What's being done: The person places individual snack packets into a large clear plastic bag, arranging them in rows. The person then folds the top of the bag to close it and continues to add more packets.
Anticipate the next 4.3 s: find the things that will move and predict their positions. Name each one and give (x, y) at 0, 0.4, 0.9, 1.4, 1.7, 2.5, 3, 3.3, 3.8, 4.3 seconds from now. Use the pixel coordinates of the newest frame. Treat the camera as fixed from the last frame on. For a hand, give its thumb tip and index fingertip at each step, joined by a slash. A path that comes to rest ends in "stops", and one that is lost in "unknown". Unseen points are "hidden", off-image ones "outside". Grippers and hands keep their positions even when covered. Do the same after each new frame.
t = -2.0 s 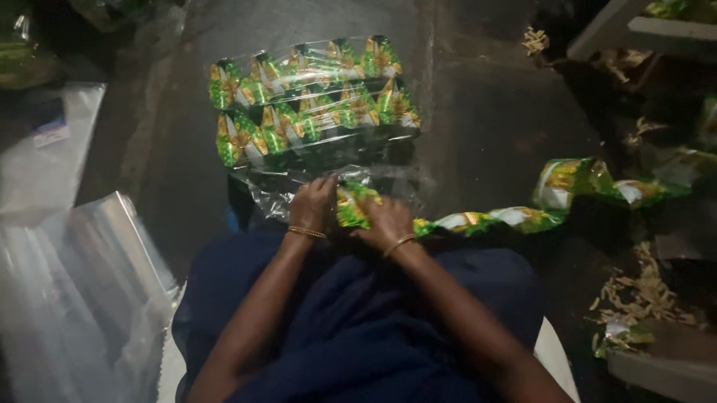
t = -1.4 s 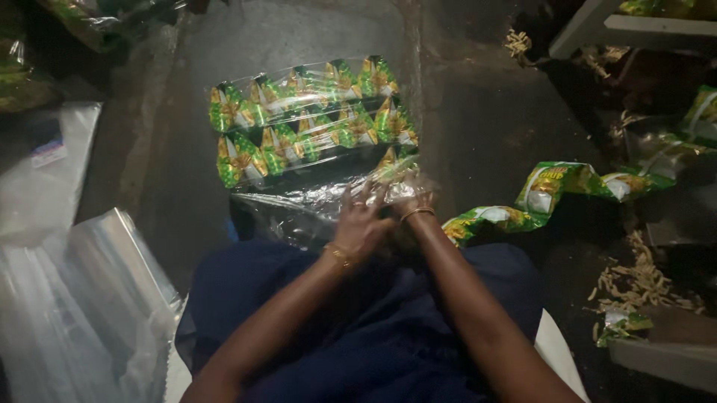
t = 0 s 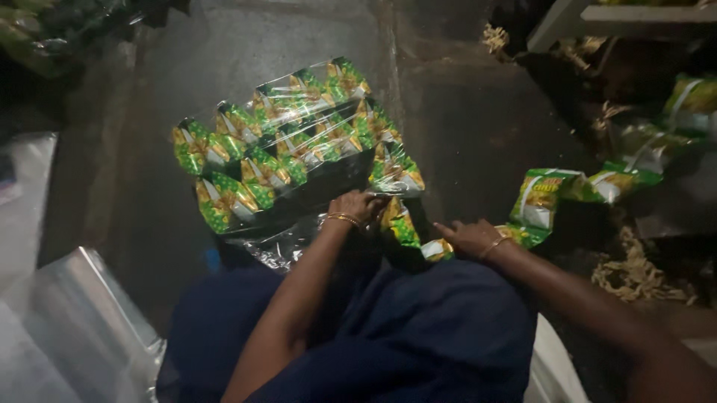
clear plastic bag of snack packets: (300, 162) (302, 158) (313, 158) (306, 152) (305, 155) (315, 151) (308, 144) (308, 156) (316, 153) (311, 139)
strip of green snack packets: (504, 235) (513, 230) (513, 239) (498, 234) (496, 237) (498, 230) (505, 216) (497, 230) (463, 242) (449, 233)
left hand: (378, 203)/(373, 198) (381, 191)/(374, 193) (354, 192)/(362, 182) (351, 192)/(360, 173) (338, 192)/(342, 179) (355, 224)/(368, 214) (348, 205)/(355, 197) (345, 214)/(355, 207) (358, 217)/(365, 211) (326, 216)/(332, 191)
right hand: (455, 246)/(435, 226) (394, 234)/(373, 217) (393, 226)/(381, 197) (383, 228)/(386, 193) (382, 231)/(384, 195) (377, 211)/(384, 209) (467, 241)/(456, 197) (459, 235)/(438, 216) (375, 250)/(355, 234) (381, 238)/(367, 198)

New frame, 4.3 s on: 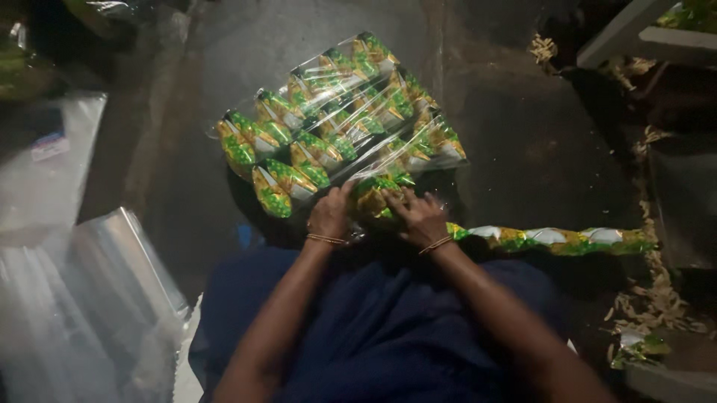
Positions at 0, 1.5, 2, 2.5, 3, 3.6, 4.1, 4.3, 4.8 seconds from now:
strip of green snack packets: (465, 233) (447, 229) (378, 246) (371, 211) (369, 203) (365, 190) (374, 195) (369, 196) (360, 183)
left hand: (345, 206)/(353, 182) (348, 224)/(355, 219) (349, 226)/(355, 220) (326, 235)/(330, 216) (325, 219)/(317, 202) (334, 225)/(326, 212) (334, 215)/(326, 209) stops
right hand: (396, 231)/(386, 191) (502, 243)/(483, 210) (384, 250)/(361, 237) (388, 222)/(372, 195) (369, 238)/(364, 198) (354, 233)/(349, 195) (446, 270)/(446, 221) (410, 269)/(398, 239) (358, 252)/(340, 232)

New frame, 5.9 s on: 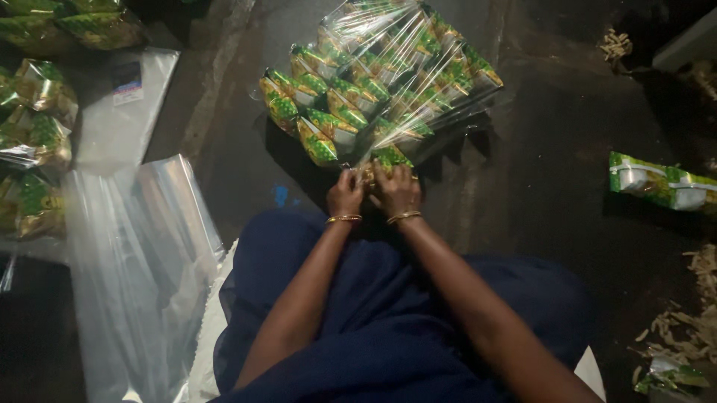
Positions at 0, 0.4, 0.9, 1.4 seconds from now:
clear plastic bag of snack packets: (381, 90) (380, 83) (376, 90) (374, 108)
strip of green snack packets: (420, 118) (417, 114) (410, 120) (411, 133)
left hand: (360, 178)/(354, 176) (365, 178)/(356, 177) (357, 189)/(353, 180) (349, 204)/(342, 199)
right hand: (374, 201)/(375, 163) (377, 209)/(384, 172) (380, 208)/(383, 194) (362, 213)/(370, 201)

